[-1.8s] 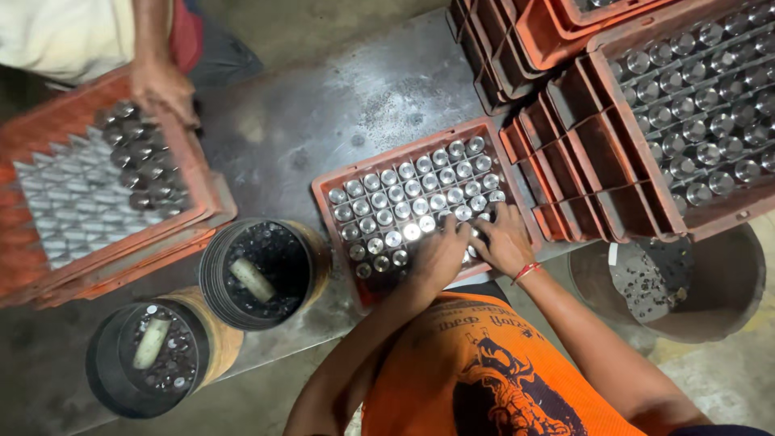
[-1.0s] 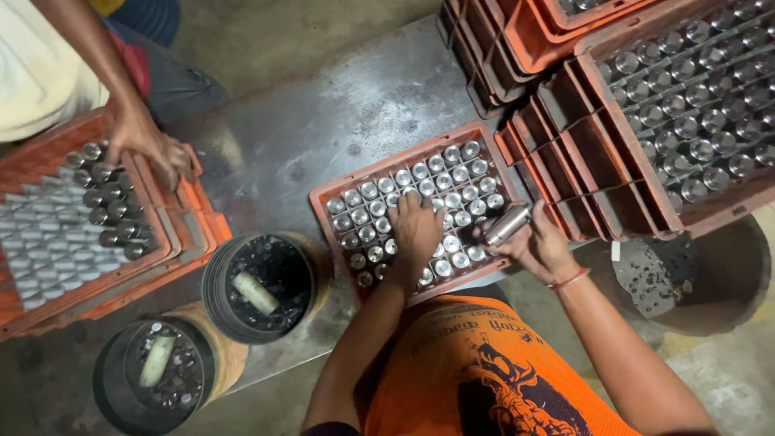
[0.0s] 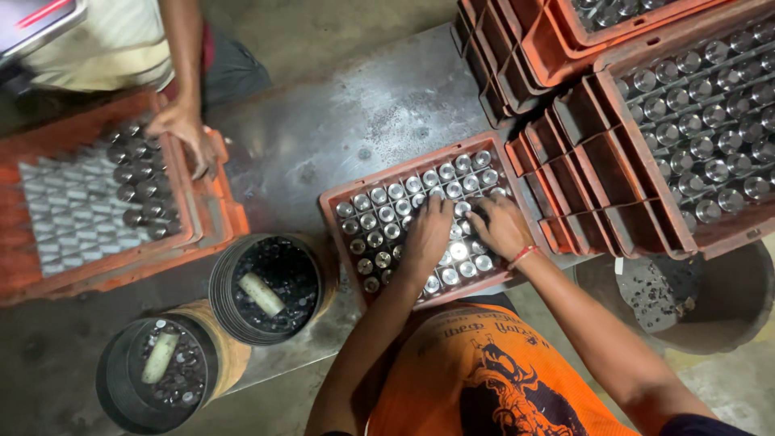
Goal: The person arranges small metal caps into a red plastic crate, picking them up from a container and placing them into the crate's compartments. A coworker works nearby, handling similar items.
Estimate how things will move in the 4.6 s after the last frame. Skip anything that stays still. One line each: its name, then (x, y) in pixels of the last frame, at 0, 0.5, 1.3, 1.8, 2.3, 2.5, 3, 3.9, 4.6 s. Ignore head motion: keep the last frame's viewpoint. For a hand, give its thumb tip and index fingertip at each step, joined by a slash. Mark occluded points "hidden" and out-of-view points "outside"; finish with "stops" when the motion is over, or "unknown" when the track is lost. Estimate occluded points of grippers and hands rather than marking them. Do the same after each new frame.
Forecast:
shiny metal cylinder: hidden hidden hidden hidden hidden hidden hidden (460, 170) (453, 192)
left hand: (445, 216)/(446, 208) (431, 229)/(414, 219) (400, 202)/(400, 212) (436, 216)/(431, 204) outside/(445, 393) outside/(452, 407) (467, 335)/(463, 296) (388, 192)/(380, 186) (401, 212)/(404, 198)
right hand: (469, 215)/(476, 204) (462, 205)/(473, 198) (455, 218)/(462, 208) (445, 185)/(452, 176) (496, 159)/(469, 181) (472, 177)/(475, 182) (472, 177)/(480, 161) (462, 175)/(467, 165) (449, 197)/(453, 179)

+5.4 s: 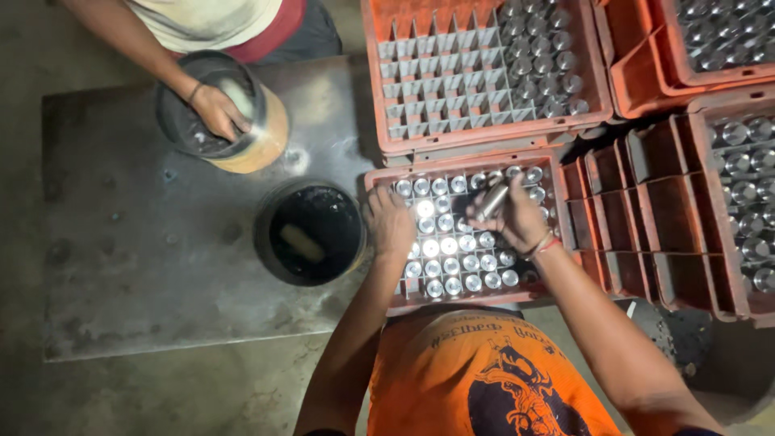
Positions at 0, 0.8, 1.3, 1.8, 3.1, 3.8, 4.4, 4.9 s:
left hand: (417, 208)/(395, 197) (414, 206)/(395, 193) (406, 216)/(405, 204) (350, 241)/(341, 239) (389, 220)/(374, 208) (400, 228)/(395, 214) (395, 244)/(386, 233) (385, 246)/(384, 231)
right hand: (485, 194)/(487, 183) (461, 225)/(484, 207) (460, 224)/(471, 217) (454, 233)/(461, 222) (453, 233)/(450, 221) (427, 242)/(436, 232) (433, 239)/(438, 215) (431, 251)/(422, 228)

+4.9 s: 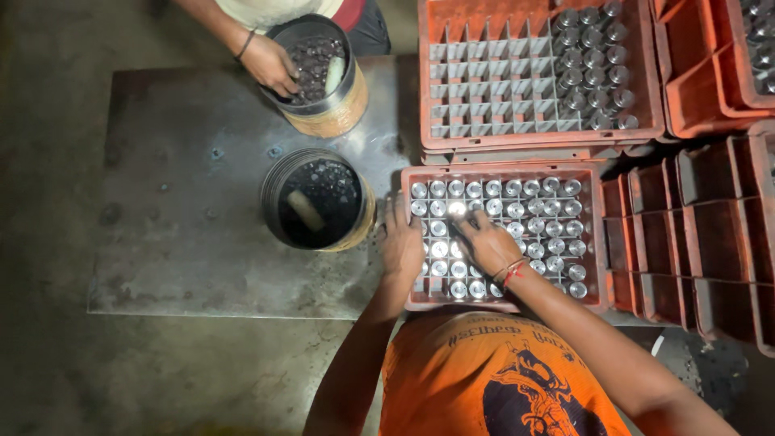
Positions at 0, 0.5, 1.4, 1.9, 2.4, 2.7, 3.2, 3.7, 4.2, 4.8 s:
shiny metal cylinder: (460, 226) (457, 218) (478, 212) (489, 209) (457, 225) (459, 233) hidden hidden hidden hidden
left hand: (413, 230)/(413, 215) (406, 209)/(402, 203) (437, 226)/(439, 216) (435, 227)/(442, 205) (444, 228)/(444, 221) (440, 207)/(374, 183) (452, 233)/(421, 199) (450, 270)/(439, 256) (439, 271)/(433, 254) (437, 246)/(432, 231)
right hand: (460, 241)/(453, 216) (452, 226)/(455, 208) (445, 222)/(451, 213) (511, 185)/(488, 191) (455, 232)/(461, 211) (460, 237)/(455, 222) (503, 262)/(506, 250) (527, 275)/(538, 269) (508, 278)/(518, 270) (468, 248)/(476, 236)

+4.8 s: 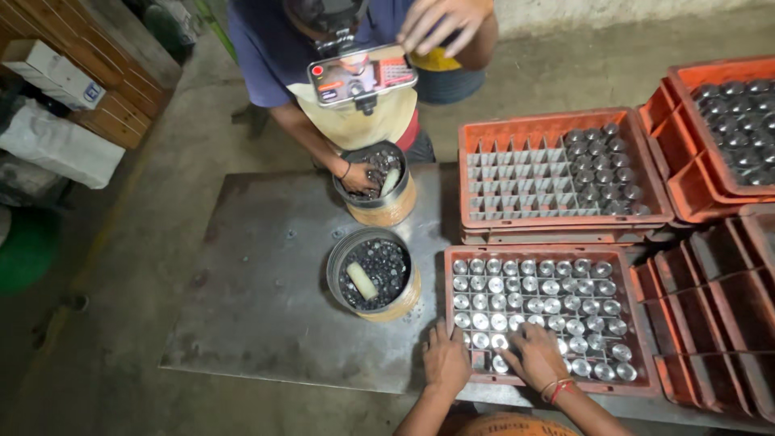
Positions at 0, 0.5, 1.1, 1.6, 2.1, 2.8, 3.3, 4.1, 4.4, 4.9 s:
shiny metal cylinder: hidden hidden (508, 327) (486, 345) (500, 345) hidden hidden hidden hidden hidden
left hand: (463, 349)/(457, 331) (460, 342)/(453, 323) (458, 335)/(455, 321) (455, 325)/(435, 296) (446, 347)/(455, 332) (474, 342)/(465, 323) (469, 326)/(464, 318) (508, 347)/(502, 330) (524, 347)/(511, 330) (512, 315)/(506, 317)
right hand: (499, 353)/(508, 340) (492, 343)/(502, 331) (527, 318)/(521, 315) (481, 348)/(486, 323) (491, 337)/(501, 332) (521, 342)/(534, 335) (569, 330)/(562, 329) (570, 342)/(582, 333) (605, 339)/(609, 334) (622, 356)/(629, 335)

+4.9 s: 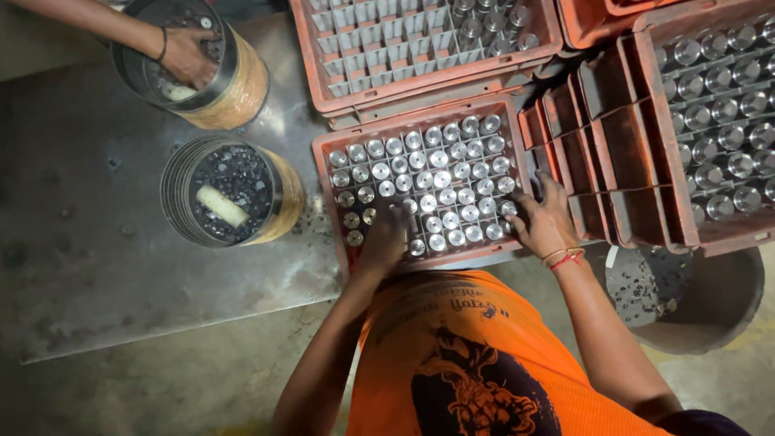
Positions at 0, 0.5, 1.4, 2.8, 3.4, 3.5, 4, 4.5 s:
shiny metal cylinder: hidden hidden (529, 220) (512, 220) (475, 231) (473, 232) hidden hidden
left hand: (406, 206)/(403, 207) (423, 217)/(418, 210) (391, 226)/(394, 219) (415, 216)/(419, 215) (443, 238)/(441, 233) (448, 254)/(440, 237) (406, 235)/(397, 218) (390, 254)/(397, 252)
right hand: (508, 217)/(514, 196) (496, 236)/(502, 214) (509, 214)/(506, 208) (515, 215)/(507, 210) (471, 242)/(471, 223) (465, 238)/(471, 223) (450, 241)/(464, 236) (454, 248)/(461, 238)

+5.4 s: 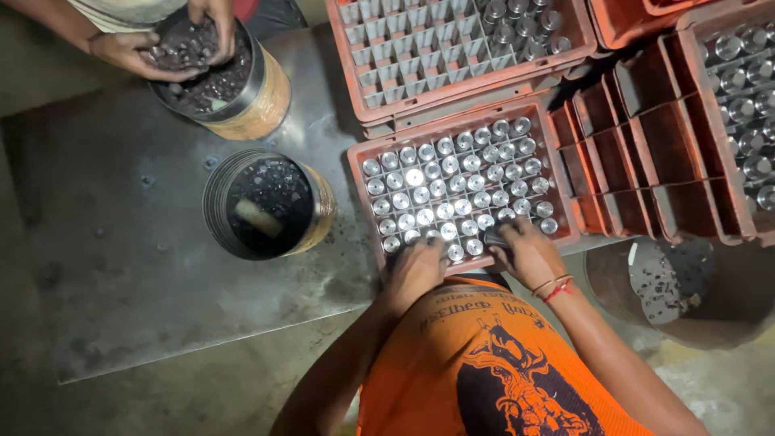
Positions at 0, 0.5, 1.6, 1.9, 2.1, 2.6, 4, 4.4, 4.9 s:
shiny metal cylinder: hidden hidden hidden hidden hidden hidden (539, 158) (541, 187) (523, 165)
left hand: (446, 261)/(441, 248) (442, 223)/(441, 207) (438, 167)/(430, 157) (440, 167)/(445, 153) (430, 157)/(415, 140) (426, 147)/(411, 138) (396, 168)/(376, 147) (403, 155)/(381, 135) (399, 155)/(380, 138)
right hand: (493, 248)/(499, 229) (484, 228)/(495, 223) (502, 150)/(507, 137) (506, 147)/(513, 136) (548, 127)/(545, 122) (520, 152)/(533, 131) (554, 150)/(558, 148) (560, 140)/(538, 157) (519, 176)/(529, 156)

